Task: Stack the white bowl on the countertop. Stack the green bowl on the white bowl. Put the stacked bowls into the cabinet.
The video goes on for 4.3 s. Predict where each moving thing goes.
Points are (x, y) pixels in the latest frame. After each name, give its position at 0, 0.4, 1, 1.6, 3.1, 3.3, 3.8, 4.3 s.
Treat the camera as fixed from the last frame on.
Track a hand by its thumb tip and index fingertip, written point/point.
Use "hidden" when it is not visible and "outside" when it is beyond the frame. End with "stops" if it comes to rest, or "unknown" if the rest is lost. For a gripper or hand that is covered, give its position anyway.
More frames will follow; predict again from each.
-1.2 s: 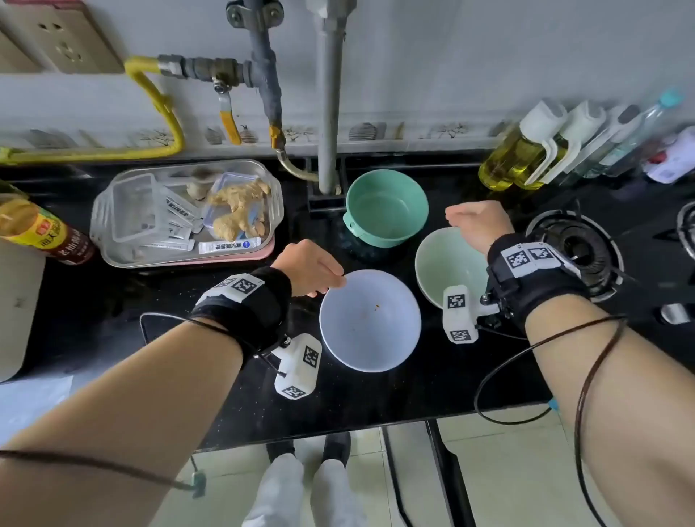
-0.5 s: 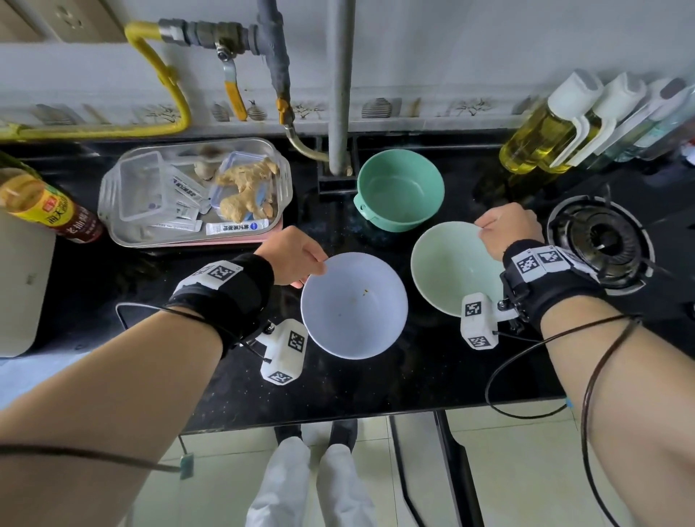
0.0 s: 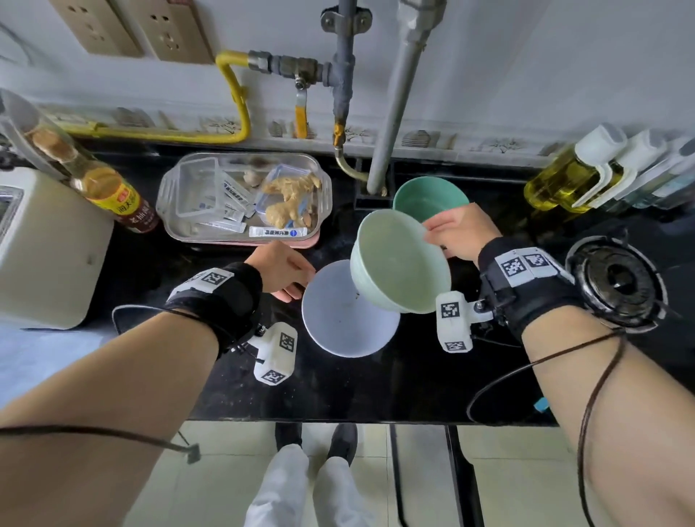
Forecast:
white bowl: (400, 262) (368, 293) (360, 310) (360, 310) (360, 310) (360, 310) (354, 311) (336, 372)
green bowl with tab handle: (430, 203) (430, 203) (430, 210) (431, 209) (359, 299) (359, 299) (353, 305) (331, 385)
pale blue bowl: (350, 309) (350, 309) hidden hidden hidden hidden hidden (330, 393)
left hand: (310, 278)/(313, 279) (315, 251)/(318, 262) (322, 274)/(328, 272) (323, 271)/(330, 267) (330, 266)/(331, 267) (328, 269)/(329, 265) (315, 282)/(316, 294) (289, 353)/(289, 367)
right hand: (423, 242)/(422, 235) (393, 262)/(388, 254) (408, 251)/(421, 265) (449, 249)/(446, 240) (402, 285)/(406, 282) (398, 288)/(401, 279) (399, 295)/(391, 295) (383, 378)/(376, 373)

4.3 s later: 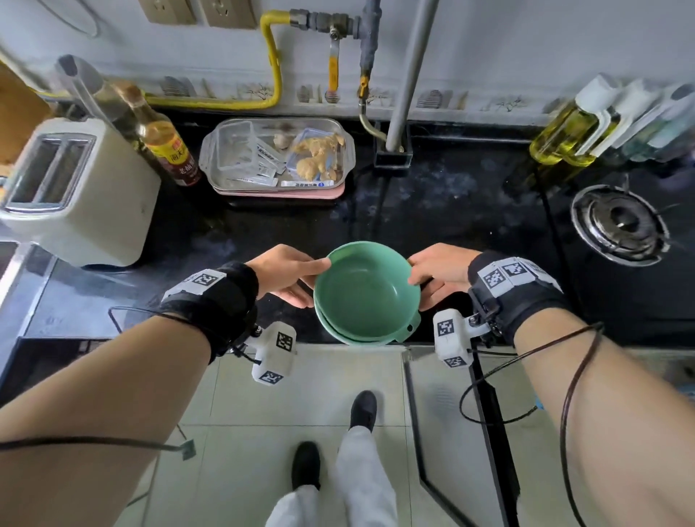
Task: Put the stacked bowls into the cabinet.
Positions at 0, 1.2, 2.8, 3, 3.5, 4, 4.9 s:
green bowl with tab handle: (367, 290) (370, 390) hidden hidden hidden (386, 378) hidden
black-edged cabinet door: (458, 435) (458, 435) (458, 435) (458, 435) (458, 435) (457, 425) (344, 348)
left hand: (330, 262)/(328, 280) (339, 377)/(338, 367) (348, 322)/(348, 310) (356, 341)/(358, 335) (396, 379)/(398, 381) (391, 428)/(395, 427) (276, 380)/(287, 373)
right hand: (413, 285)/(405, 286) (401, 389)/(398, 378) (410, 319)/(405, 318) (414, 344)/(410, 340) (475, 386)/(465, 381) (495, 434)/(499, 449) (380, 345)/(374, 356)

